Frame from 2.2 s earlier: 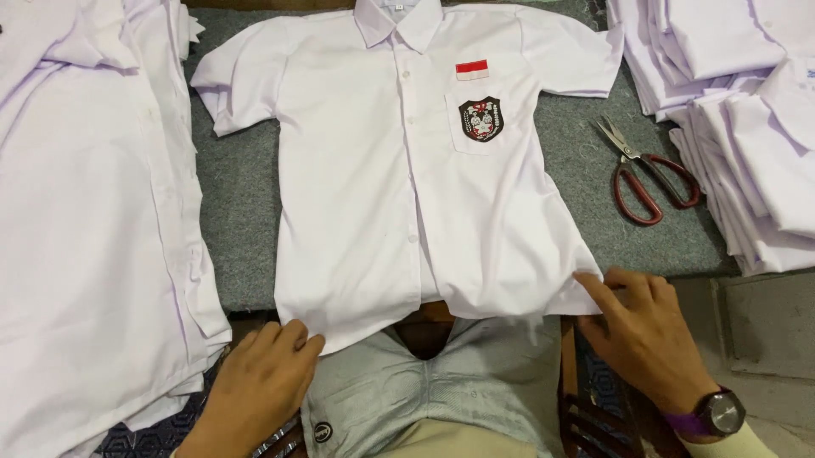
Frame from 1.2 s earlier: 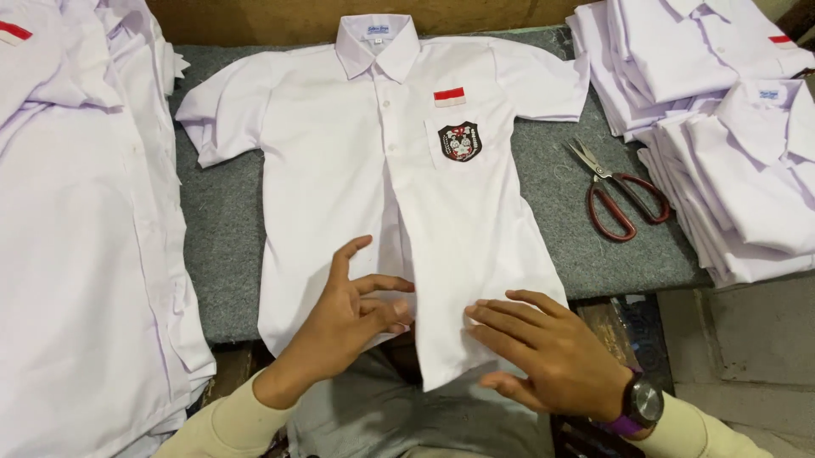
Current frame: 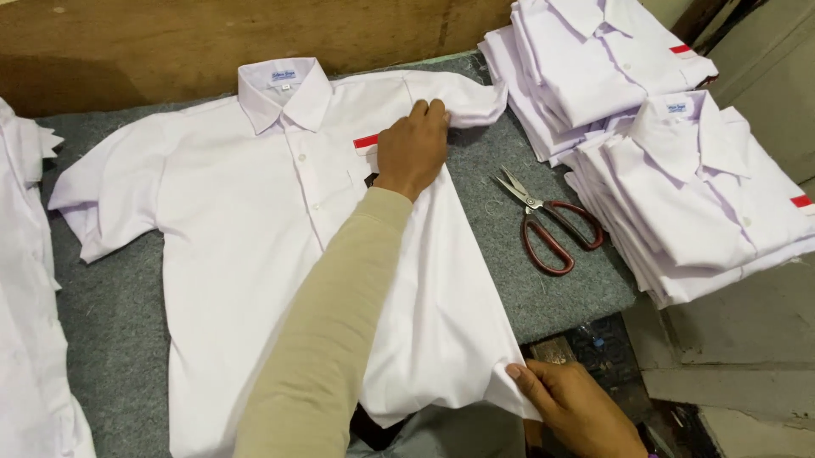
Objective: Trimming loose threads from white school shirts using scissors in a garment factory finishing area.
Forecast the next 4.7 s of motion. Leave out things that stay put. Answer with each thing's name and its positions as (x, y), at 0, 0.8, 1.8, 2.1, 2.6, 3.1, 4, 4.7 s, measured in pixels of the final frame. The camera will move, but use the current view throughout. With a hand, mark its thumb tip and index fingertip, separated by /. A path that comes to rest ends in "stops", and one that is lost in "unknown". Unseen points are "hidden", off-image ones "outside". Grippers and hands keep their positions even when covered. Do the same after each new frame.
white school shirt with badge: (318, 238) (315, 247) (322, 251) (318, 254) (311, 251) (325, 244) (313, 220) (310, 220)
left hand: (444, 115)/(434, 124) (315, 207)/(309, 222) (363, 355)/(377, 322) (369, 409)/(394, 407) outside (183, 130)/(182, 111) (208, 169)/(215, 159) (302, 254)/(309, 237)
right hand: (508, 368)/(537, 404) (529, 365)/(510, 360) (536, 383)/(543, 409) (542, 359)/(551, 335) (354, 198)/(366, 194) (364, 71)/(352, 51) (342, 103)/(348, 113) (323, 262)/(346, 241)

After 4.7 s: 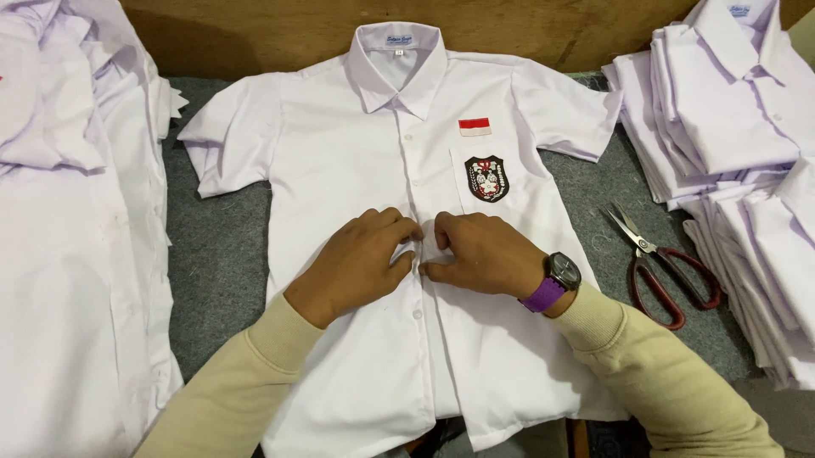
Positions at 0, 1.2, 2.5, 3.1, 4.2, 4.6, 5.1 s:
red-handled scissors: (656, 261) (666, 269) (505, 214) (503, 213) (501, 218) (499, 219) (492, 223)
left hand: (409, 257)/(414, 240) (427, 229)/(419, 244) (425, 228)/(422, 241) (425, 229)/(420, 242) (425, 230)/(425, 241) (425, 229)/(425, 240) (432, 234)/(427, 243)
right hand: (427, 269)/(449, 251) (671, 285)/(671, 252) (509, 230)/(504, 204) (511, 233)/(504, 204) (511, 243)/(500, 208) (509, 244)/(500, 211) (496, 248)/(493, 218)

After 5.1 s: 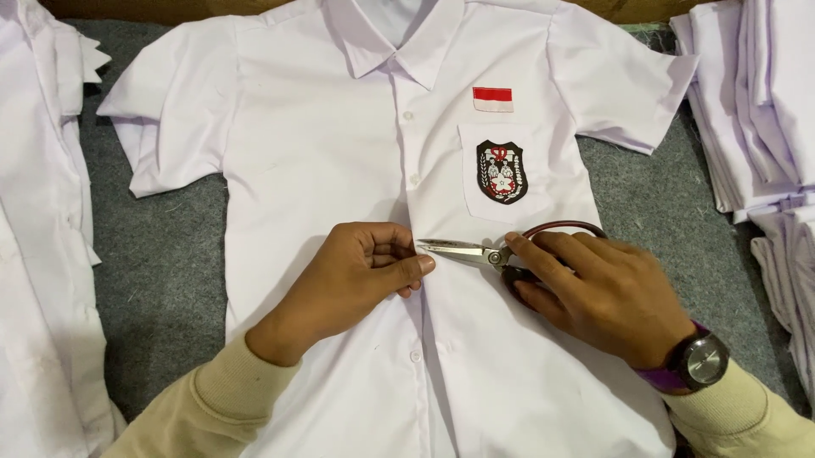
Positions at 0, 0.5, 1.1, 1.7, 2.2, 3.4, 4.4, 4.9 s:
red-handled scissors: (513, 257) (506, 259) (502, 261) (500, 260) (498, 261) (492, 260) (523, 261) (525, 268)
left hand: (433, 262)/(426, 272) (434, 262)/(425, 279) (433, 262)/(429, 276) (433, 261)/(431, 273) (433, 262)/(432, 273) (436, 265)/(441, 267) (435, 271)/(437, 249) (430, 258)/(431, 262)
right hand: (514, 279)/(514, 240) (507, 278)/(504, 242) (499, 276)/(494, 239) (496, 274)/(493, 239) (492, 275)/(491, 240) (486, 273)/(485, 238) (526, 277)/(516, 241) (529, 285)/(516, 248)

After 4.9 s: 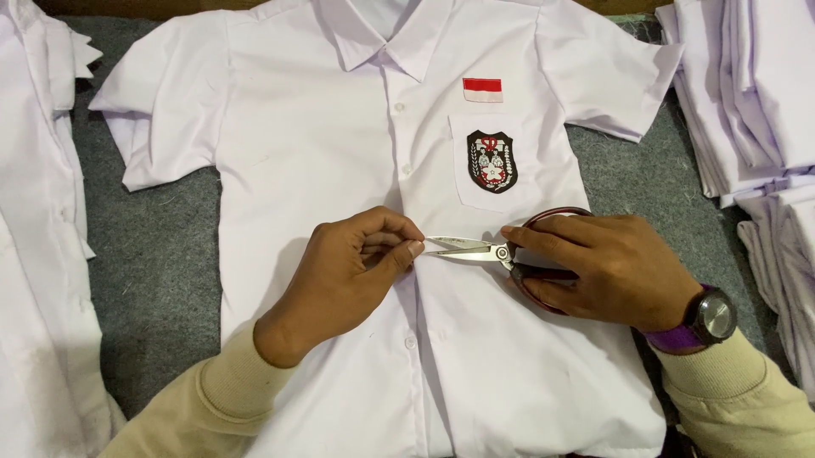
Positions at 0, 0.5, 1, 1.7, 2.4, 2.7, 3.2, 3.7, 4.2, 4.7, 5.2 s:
red-handled scissors: (514, 254) (505, 258) (486, 261) (483, 260) (480, 261) (500, 249) (641, 161) (640, 177) (654, 186) stops
left hand: (420, 246)/(421, 249) (419, 244)/(423, 248) (427, 249)/(429, 262) (425, 247)/(429, 260) (430, 250)/(432, 262) (334, 200)/(340, 201) (113, 235)/(137, 213) (385, 252)/(403, 250) (407, 248)/(418, 256) (406, 248)/(427, 245) (389, 264)/(437, 242)
right hand: (519, 271)/(505, 235) (509, 275)/(495, 237) (483, 276)/(475, 240) (479, 276)/(471, 238) (476, 278)/(470, 241) (494, 268)/(492, 231) (625, 179)/(652, 140) (599, 188)/(611, 160) (433, 255)/(420, 233) (426, 272)/(437, 249) (423, 257)/(442, 242)

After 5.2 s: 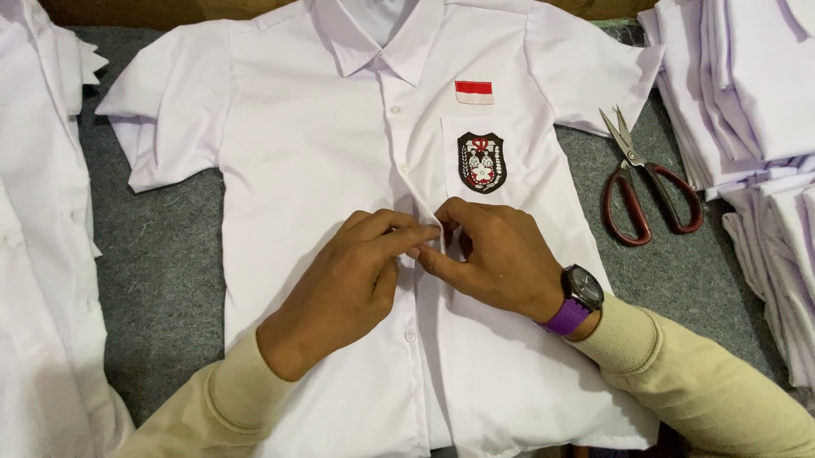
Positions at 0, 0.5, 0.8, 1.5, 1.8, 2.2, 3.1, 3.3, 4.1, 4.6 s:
left hand: (389, 254)/(435, 233) (402, 259)/(407, 243) (406, 253)/(402, 244) (411, 256)/(413, 245) (410, 253)/(412, 245) (404, 247)/(407, 243) (413, 250)/(400, 232) (408, 250)/(395, 231) (413, 254)/(395, 222) (408, 250)/(385, 213)
right hand: (421, 248)/(440, 235) (445, 241)/(442, 238) (437, 249)/(442, 237) (435, 248)/(427, 244) (435, 247)/(425, 243) (430, 251)/(421, 244) (424, 260)/(417, 244) (425, 261)/(421, 245) (425, 256)/(418, 241) (422, 259)/(415, 243)

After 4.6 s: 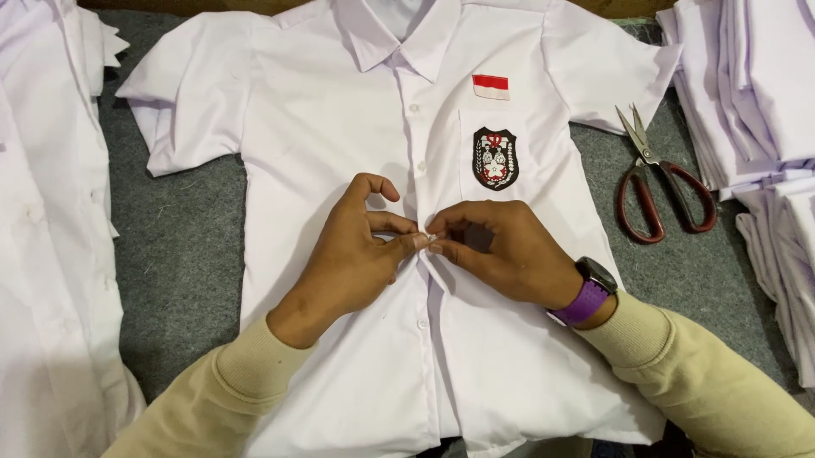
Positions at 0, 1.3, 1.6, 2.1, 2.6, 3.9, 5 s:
left hand: (422, 240)/(400, 203) (226, 138)/(224, 155) (227, 151)/(225, 165) (395, 265)/(433, 245) (437, 295)/(455, 289) outside/(437, 448) (204, 166)/(218, 156)
right hand: (436, 249)/(429, 233) (580, 125)/(597, 130) (573, 136)/(592, 142) (542, 88)/(556, 75) (383, 44)/(402, 38) (387, 33)/(405, 29) (295, 150)/(289, 148)

